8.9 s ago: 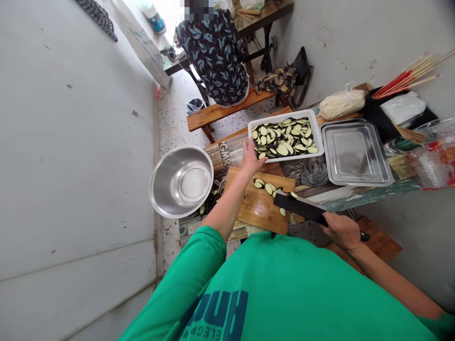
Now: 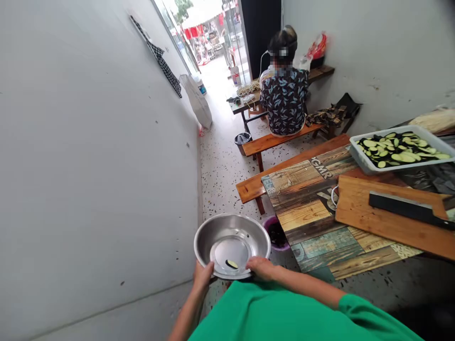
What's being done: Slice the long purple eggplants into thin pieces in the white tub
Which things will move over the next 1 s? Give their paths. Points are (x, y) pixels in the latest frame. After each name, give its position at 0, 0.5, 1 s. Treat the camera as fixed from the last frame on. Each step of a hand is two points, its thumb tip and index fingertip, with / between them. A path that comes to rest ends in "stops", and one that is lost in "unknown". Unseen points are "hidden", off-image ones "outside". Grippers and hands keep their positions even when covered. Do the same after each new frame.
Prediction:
large steel bowl: (232, 246) (274, 207) (301, 202)
narrow eggplant slice: (232, 264) (274, 223) (296, 216)
right hand: (252, 280)/(246, 274) (296, 238)/(295, 240) (301, 223)/(298, 216)

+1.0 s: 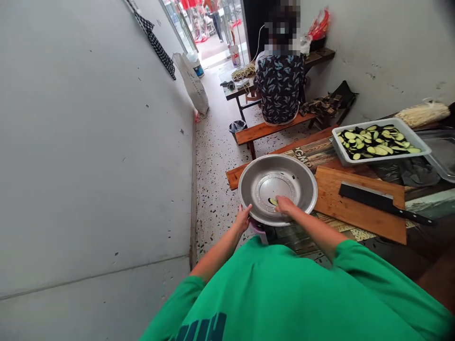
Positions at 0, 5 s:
large steel bowl: (277, 189) (290, 187)

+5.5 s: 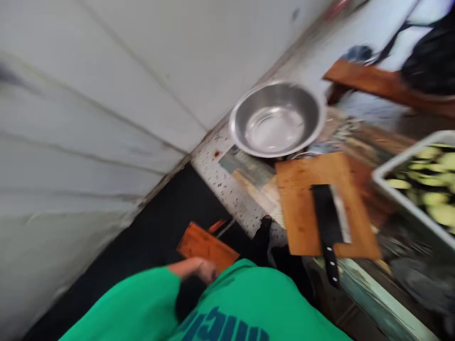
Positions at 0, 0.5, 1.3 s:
black-handled cleaver: (329, 225) (329, 225) (358, 250)
wooden cutting board: (323, 206) (323, 206) (307, 210)

